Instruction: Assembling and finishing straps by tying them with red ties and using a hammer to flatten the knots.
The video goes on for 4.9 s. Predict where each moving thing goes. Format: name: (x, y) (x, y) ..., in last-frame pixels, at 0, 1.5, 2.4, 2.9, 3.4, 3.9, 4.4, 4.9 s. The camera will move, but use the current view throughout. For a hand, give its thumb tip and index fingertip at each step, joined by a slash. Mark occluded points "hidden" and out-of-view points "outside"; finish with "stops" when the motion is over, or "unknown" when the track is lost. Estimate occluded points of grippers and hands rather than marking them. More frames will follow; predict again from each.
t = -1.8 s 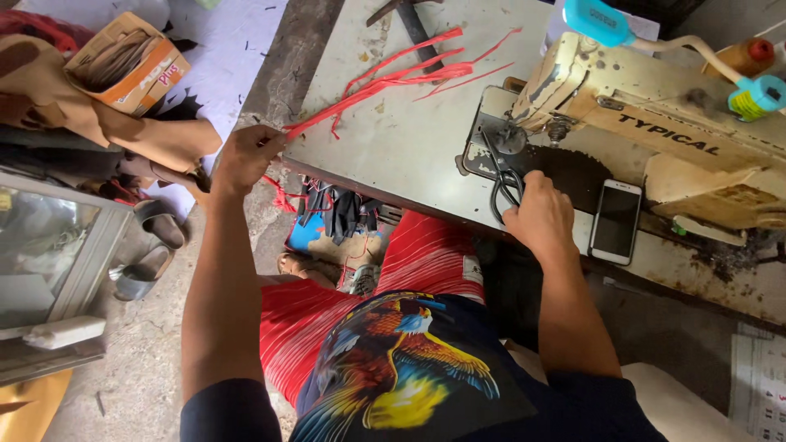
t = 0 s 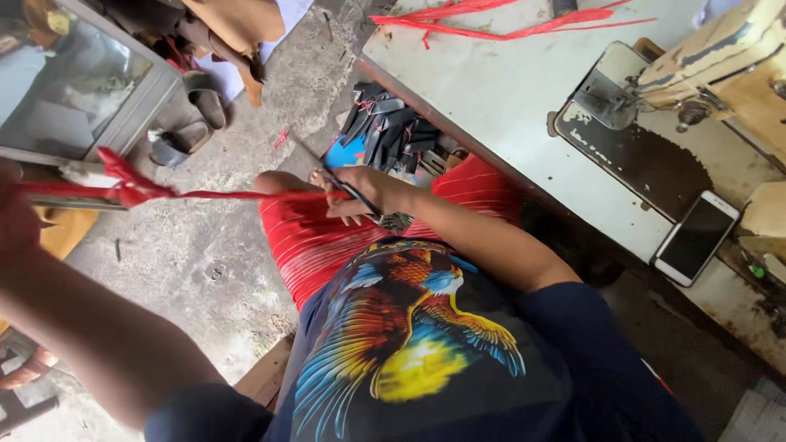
black-handled scissors: (341, 184) (556, 79) (627, 16) (448, 130) (423, 111) (428, 130) (566, 129) (567, 139)
knotted red plastic tie: (154, 190) (422, 135) (356, 87) (346, 110) (343, 128) (344, 129) (308, 172) (415, 219)
right hand: (330, 212)/(337, 201) (521, 101)/(524, 100) (604, 21)/(618, 30) (446, 116)/(428, 157) (405, 99)/(407, 143) (416, 140)/(429, 161) (564, 155)/(590, 139) (392, 202)/(389, 187)

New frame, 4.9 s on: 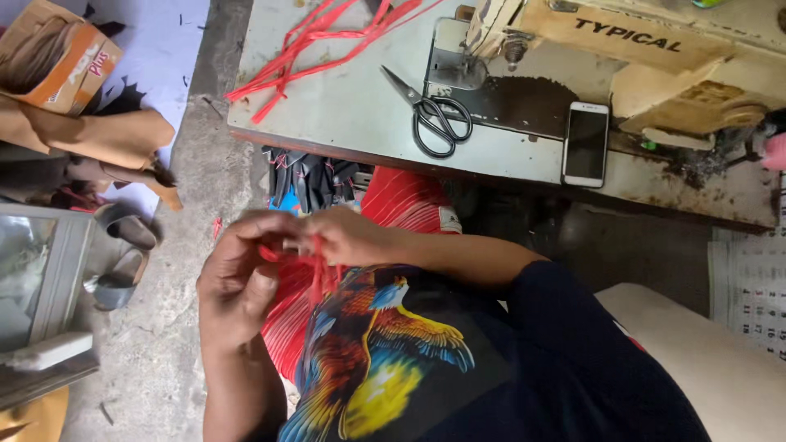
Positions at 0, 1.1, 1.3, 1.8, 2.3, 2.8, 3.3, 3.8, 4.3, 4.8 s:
knotted red plastic tie: (313, 258) (308, 212) (306, 220) (280, 202) (294, 235) (293, 217) (276, 234) (266, 240) (266, 250) (269, 255)
left hand: (265, 265)/(277, 229) (299, 238)/(277, 214) (293, 244)/(270, 221) (287, 261)/(249, 238) (297, 268)/(254, 240) (289, 302)/(248, 250) (281, 250)/(264, 246) (275, 252)/(273, 249) (265, 251)/(272, 248) (279, 249)/(275, 242)
right hand: (297, 250)/(288, 238) (282, 204)/(255, 198) (282, 221)/(268, 213) (292, 258)/(283, 257) (299, 262)/(289, 262) (299, 221)/(302, 222) (278, 250)/(274, 249) (275, 247)/(270, 248) (278, 248)/(274, 248) (286, 247)/(281, 248)

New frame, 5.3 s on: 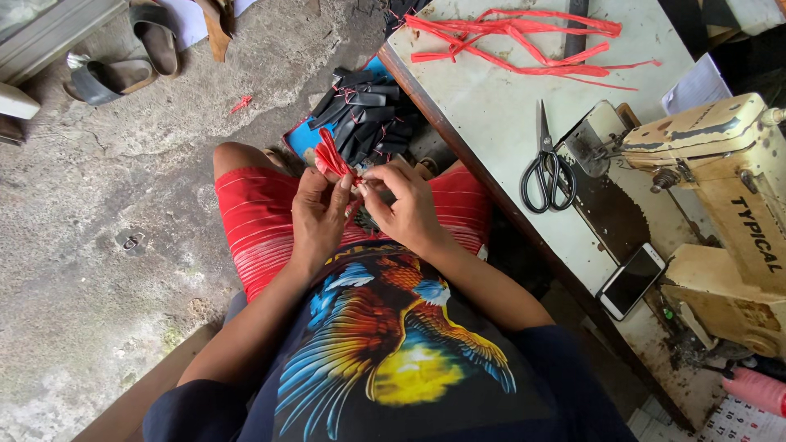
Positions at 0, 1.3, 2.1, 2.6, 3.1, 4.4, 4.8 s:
white smartphone: (631, 281) (631, 281) (631, 281) (636, 275) (646, 277) (646, 270) (650, 270)
knotted red plastic tie: (336, 160) (394, 197) (622, 220) stops
left hand: (349, 173)/(351, 184) (414, 235)/(412, 242) (384, 230)/(384, 227) (331, 194)/(327, 195) (351, 195)/(352, 202) (332, 186)/(330, 191) (336, 188)/(334, 195)
right hand: (365, 183)/(365, 176) (423, 224)/(420, 220) (637, 252)/(665, 254) (620, 282)/(669, 297) (624, 286)/(689, 301) (616, 271)/(669, 284) (622, 271)/(671, 285)

